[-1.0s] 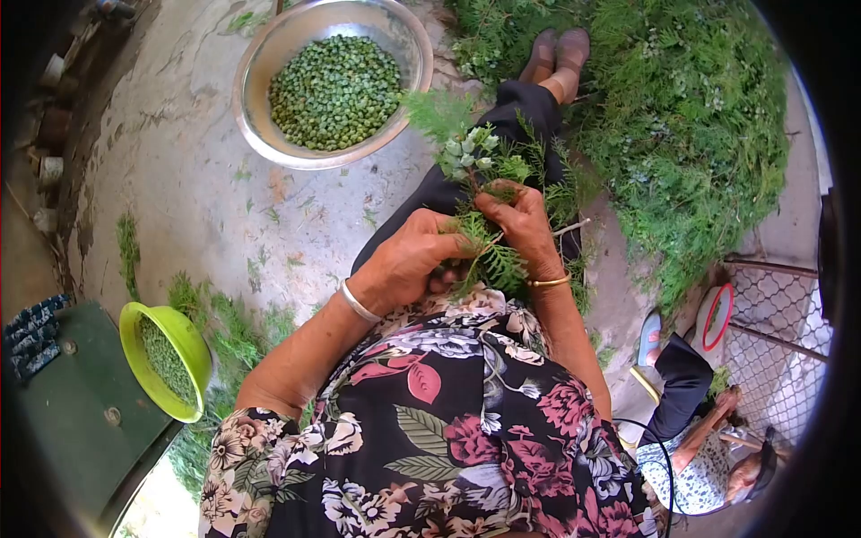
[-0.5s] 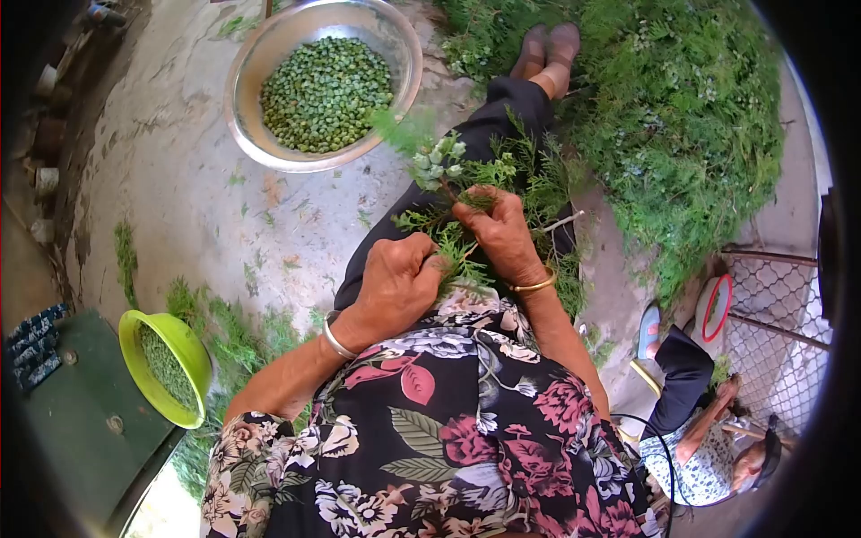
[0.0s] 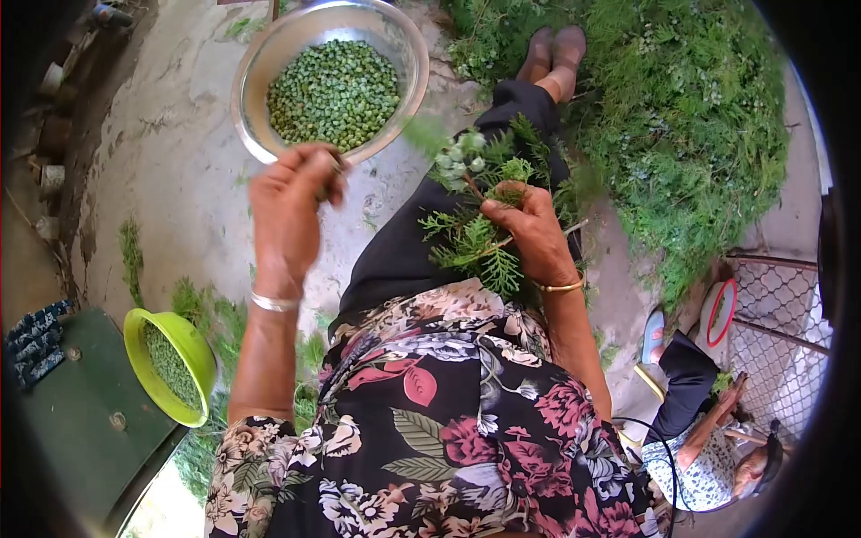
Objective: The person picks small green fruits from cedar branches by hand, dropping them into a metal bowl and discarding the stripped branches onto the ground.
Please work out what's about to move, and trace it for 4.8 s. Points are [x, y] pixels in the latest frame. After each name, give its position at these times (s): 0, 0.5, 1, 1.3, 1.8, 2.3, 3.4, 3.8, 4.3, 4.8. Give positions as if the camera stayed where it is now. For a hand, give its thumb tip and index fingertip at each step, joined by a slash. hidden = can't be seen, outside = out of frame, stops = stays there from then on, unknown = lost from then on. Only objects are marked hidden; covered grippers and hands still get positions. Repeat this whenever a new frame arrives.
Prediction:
leafy cedar branch: [495, 215] [493, 224] [485, 211] [485, 210] [481, 217] [478, 230] [508, 211] [514, 211] [512, 211] [498, 218]
cluster of small green fruits: [460, 157] [455, 179] [454, 166] [462, 162] hidden hidden hidden hidden hidden hidden
cluster of small green fruits: hidden hidden hidden hidden hidden [442, 187] [432, 213] [441, 210] [440, 199] [345, 201]
left hand: [326, 159]/[339, 155] [327, 110]/[317, 94] [462, 180]/[445, 158] [469, 175]/[453, 156] [412, 144]/[409, 148] [284, 63]/[286, 70] [429, 232]/[418, 205] [449, 224]/[437, 196] [443, 203]/[432, 197] [330, 180]/[345, 183]
right hand: [487, 203]/[488, 211] [491, 215]/[490, 219] [470, 223]/[462, 219] [471, 215]/[470, 221] [470, 218]/[473, 221] [467, 240]/[474, 244] [483, 247]/[471, 225] [484, 247]/[475, 225] [483, 245]/[472, 220] [490, 252]/[478, 223]

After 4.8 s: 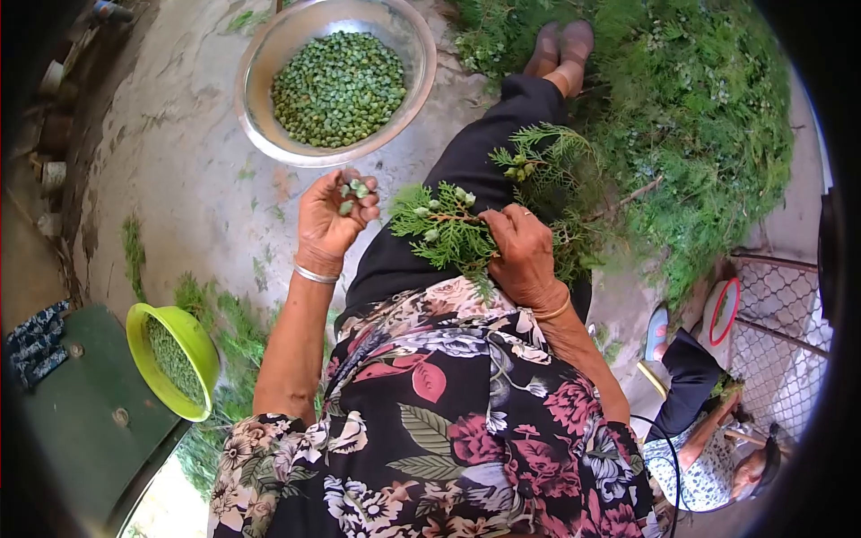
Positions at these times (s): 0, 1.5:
cluster of small green fruits: [352, 194] [334, 203]
left hand: [338, 173]/[353, 176] [332, 193]/[334, 196]

